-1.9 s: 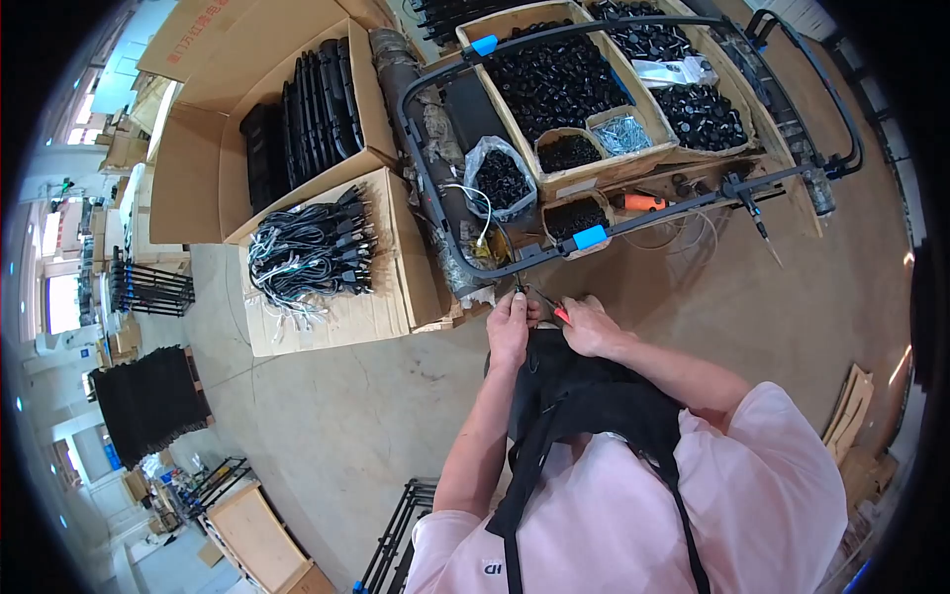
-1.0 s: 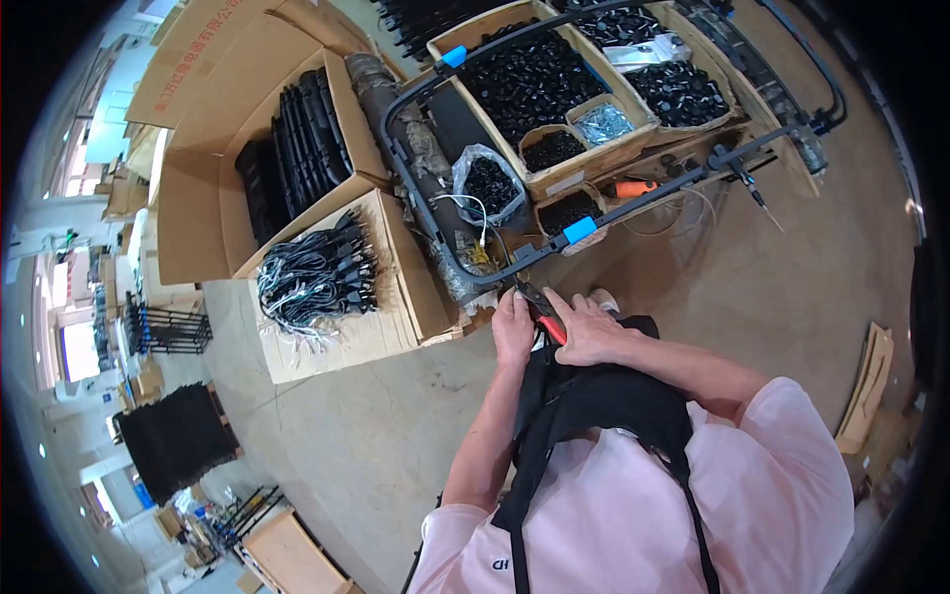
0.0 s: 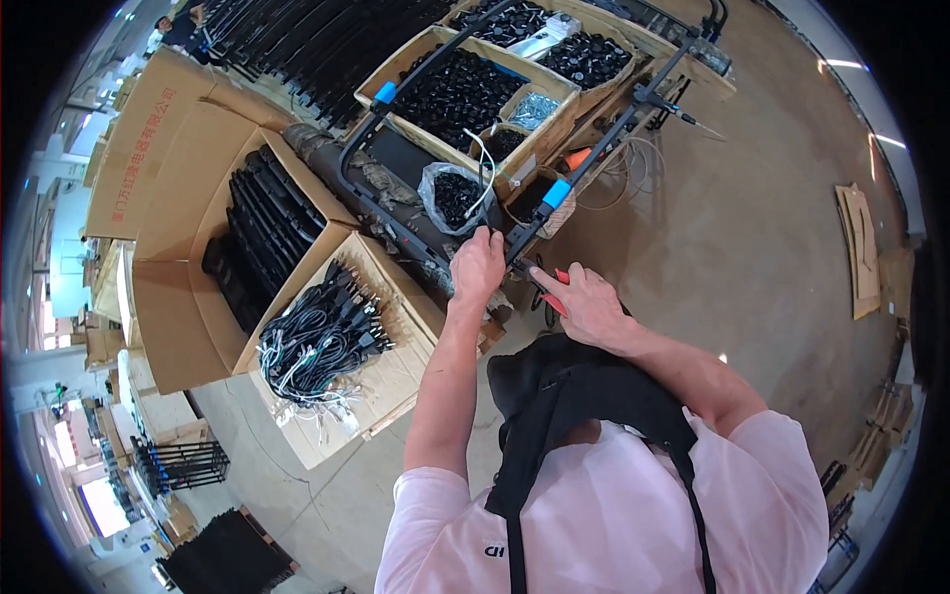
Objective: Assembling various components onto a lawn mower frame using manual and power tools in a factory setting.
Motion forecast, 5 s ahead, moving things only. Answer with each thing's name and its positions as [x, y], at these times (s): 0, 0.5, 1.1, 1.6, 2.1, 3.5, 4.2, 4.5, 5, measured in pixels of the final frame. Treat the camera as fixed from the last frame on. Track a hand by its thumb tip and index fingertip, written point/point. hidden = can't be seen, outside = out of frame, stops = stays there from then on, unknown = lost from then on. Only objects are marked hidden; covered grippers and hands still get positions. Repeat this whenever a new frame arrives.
red-handled pliers: [551, 288] [547, 289] [551, 283] [549, 283] [572, 279] [533, 249] stops
black vented plastic cover: hidden hidden hidden hidden hidden hidden hidden [209, 247] [372, 199]
black power cord with white leads: [502, 252] [498, 253] [499, 260] [497, 259] [495, 258] [467, 261] [467, 261] [467, 261] hidden
left hand: [497, 232]/[490, 242] [488, 232]/[482, 248] [484, 231]/[479, 247] [483, 232]/[478, 249] [479, 233]/[475, 252] [390, 241]/[376, 243] [275, 284]/[268, 289] [223, 283]/[218, 297] [389, 252]/[385, 252]
right hand: [564, 306]/[537, 272] [561, 306]/[536, 271] [567, 309]/[534, 266] [556, 305]/[552, 292] [590, 294]/[582, 284] [651, 199]/[652, 207] [684, 232]/[683, 234] [652, 191]/[650, 191] [442, 171]/[440, 171]

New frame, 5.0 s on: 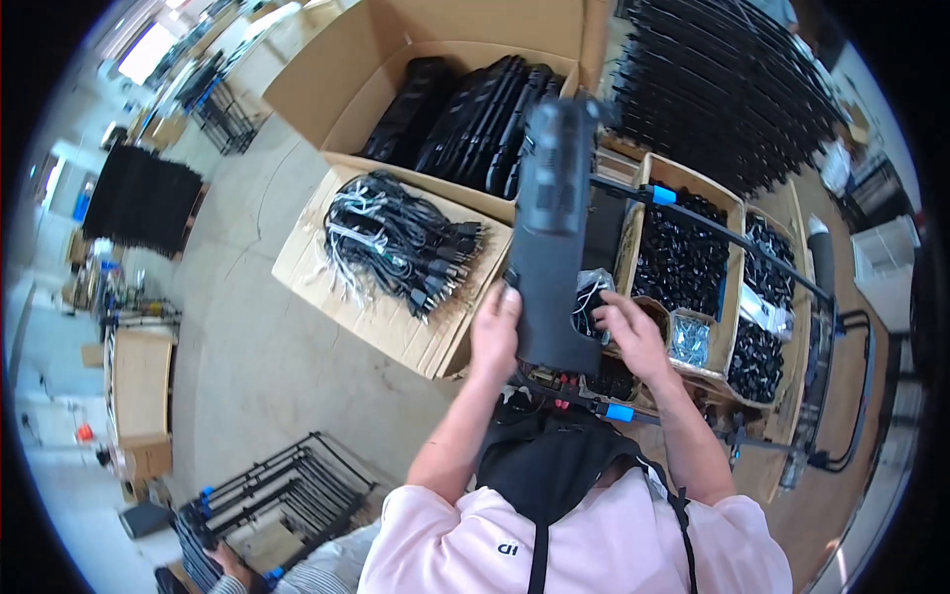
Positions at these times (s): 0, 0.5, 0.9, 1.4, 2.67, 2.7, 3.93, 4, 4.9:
black vented plastic cover: [554, 238] [567, 280] [556, 280] [563, 264] stops
orange pneumatic screwdriver: [664, 397] [664, 397] [664, 397] [664, 397] [660, 396] [662, 396] [755, 481] [768, 473] [706, 370]
handful of small black screws: hidden hidden hidden hidden hidden hidden [631, 385] [638, 383] [605, 372]
left hand: [510, 290]/[508, 278] [524, 341]/[506, 320] [519, 335]/[509, 316] [583, 318]/[578, 306] [582, 391]/[589, 394] [581, 390]/[589, 393] [649, 376]/[646, 389] [654, 374]/[651, 387] [596, 344]/[608, 352]
right hand: [605, 315]/[604, 302] [562, 334]/[567, 334] [561, 330]/[563, 331] [649, 368]/[645, 361] [642, 382]/[635, 388] [644, 382]/[636, 388] [725, 470]/[754, 451] [742, 461]/[768, 441] [681, 375]/[687, 339]

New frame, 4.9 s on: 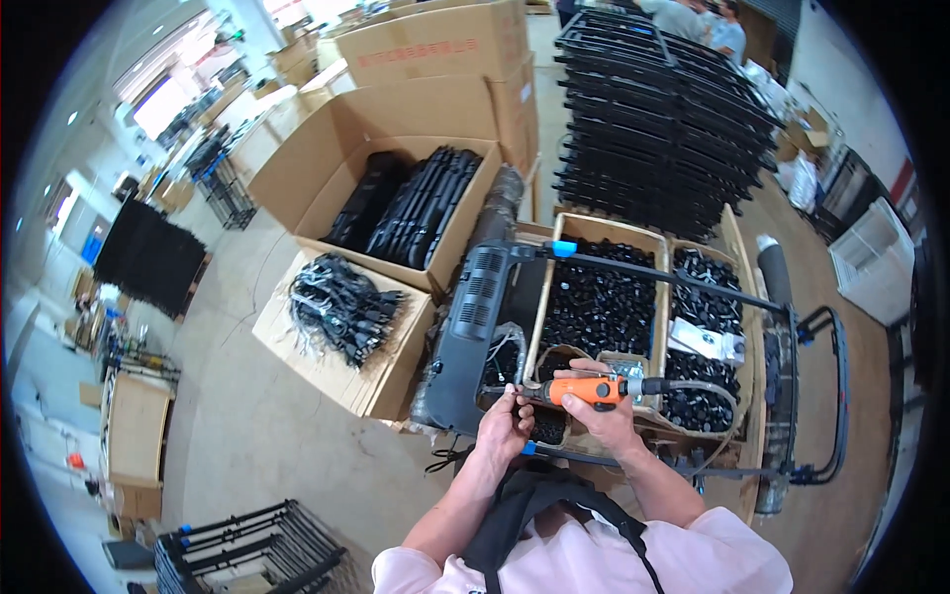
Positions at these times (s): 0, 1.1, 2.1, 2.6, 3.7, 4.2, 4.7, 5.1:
orange pneumatic screwdriver: [586, 391] [481, 303] [464, 303] [508, 354] [536, 439] [509, 440] stops
handful of small black screws: [518, 411] [489, 377] [497, 384] [484, 397] [489, 469] [477, 461] [466, 452] [475, 465]
left hand: [507, 386]/[518, 392] [477, 360]/[495, 357] [497, 369]/[509, 368] [474, 376]/[488, 379] [484, 452]/[497, 447] [488, 422]/[497, 409] [465, 433]/[475, 435] [475, 443]/[481, 452]
right hand: [567, 400]/[574, 367] [458, 313]/[469, 285] [448, 317]/[451, 298] [481, 367]/[491, 332] [518, 450]/[523, 417] [496, 453]/[494, 423] [491, 453]/[487, 429] [490, 453]/[486, 426]

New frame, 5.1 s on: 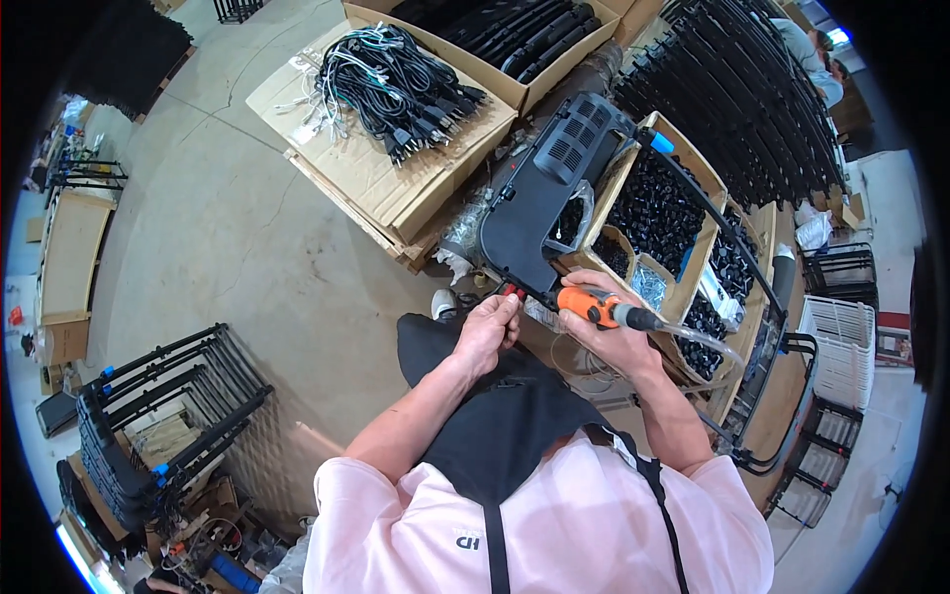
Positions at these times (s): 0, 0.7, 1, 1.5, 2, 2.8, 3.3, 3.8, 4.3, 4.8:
orange pneumatic screwdriver: [591, 307] [597, 313] [594, 306] [561, 289] [547, 287] [580, 269] [591, 248] [583, 215] [549, 207] [528, 206]
handful of small black screws: [506, 322] [511, 312] [511, 311] [493, 312] [498, 302] [489, 288] [509, 259] [508, 276] [489, 269] [483, 258]
left hand: [514, 297]/[518, 310] [507, 280]/[517, 294] [509, 280]/[521, 292] [489, 283]/[502, 285] [495, 274]/[500, 285] [483, 257]/[492, 267] [506, 224]/[518, 235] [509, 248]/[522, 259] [486, 243]/[504, 254] [487, 235]/[502, 243]
right hand: [567, 318]/[572, 283] [566, 321]/[577, 282] [563, 317]/[574, 277] [534, 297]/[540, 260] [524, 295]/[525, 267] [545, 282]/[549, 240] [557, 258]/[571, 214] [551, 221]/[569, 187] [520, 217]/[528, 185] [506, 218]/[507, 191]

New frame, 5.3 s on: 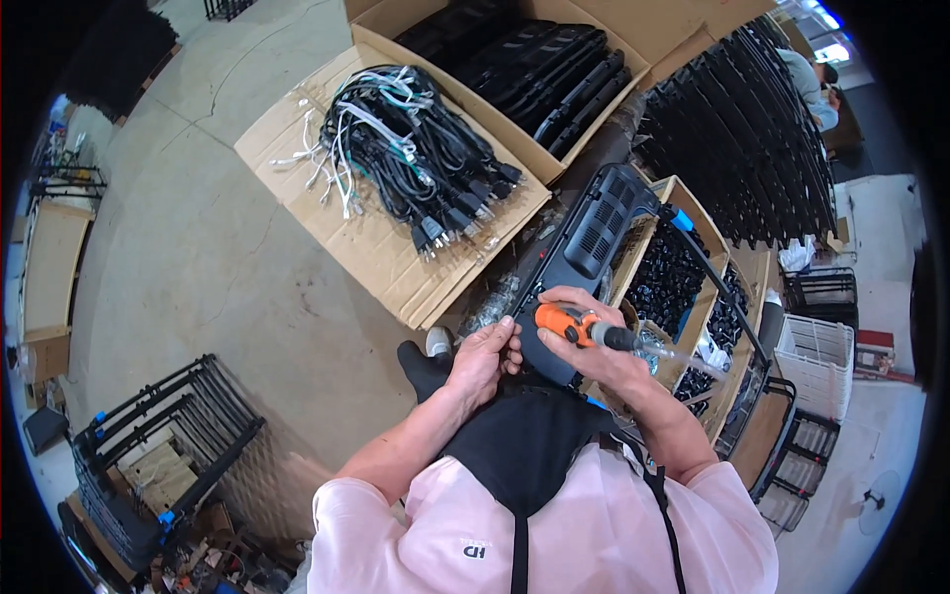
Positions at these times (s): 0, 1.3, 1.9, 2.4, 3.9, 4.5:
orange pneumatic screwdriver: [568, 322] [727, 215] [704, 199] [698, 194] [708, 185] [681, 166]
handful of small black screws: [505, 352] [629, 295] [637, 273] [642, 270] [646, 220] [635, 254]
left hand: [506, 320]/[518, 331] [631, 276]/[641, 284] [643, 255]/[649, 261] [649, 251]/[652, 255] [637, 198]/[651, 204] [641, 231]/[643, 235]
right hand: [549, 337]/[551, 300] [710, 213]/[718, 197] [689, 200]/[692, 185] [683, 200]/[686, 187] [688, 184]/[694, 165] [662, 172]/[666, 157]

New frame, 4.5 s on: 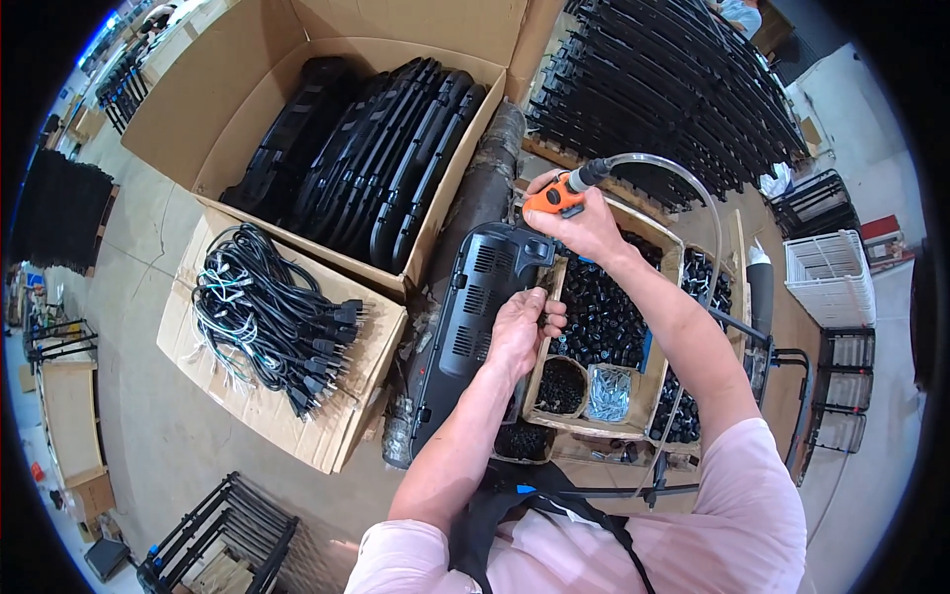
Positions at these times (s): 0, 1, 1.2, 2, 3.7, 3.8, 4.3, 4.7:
orange pneumatic screwdriver: [557, 196] [549, 183] [572, 196] [531, 225] [491, 208] [506, 195] [692, 473] [650, 577]
handful of small black screws: [542, 318] [525, 298] [516, 290] [504, 281] [511, 406] [493, 420] [508, 438] hidden
left hand: [540, 289]/[547, 290] [509, 271]/[525, 268] [499, 265]/[514, 262] [475, 259]/[496, 255] [500, 384]/[523, 385] [483, 398]/[506, 398] [507, 411]/[529, 420] [536, 425]/[541, 427]
right hand: [531, 218]/[535, 192] [527, 211]/[528, 188] [539, 216]/[543, 180] [504, 249]/[505, 203] [472, 244]/[472, 211] [479, 226]/[485, 187] [669, 479]/[694, 439] [643, 573]/[660, 557]

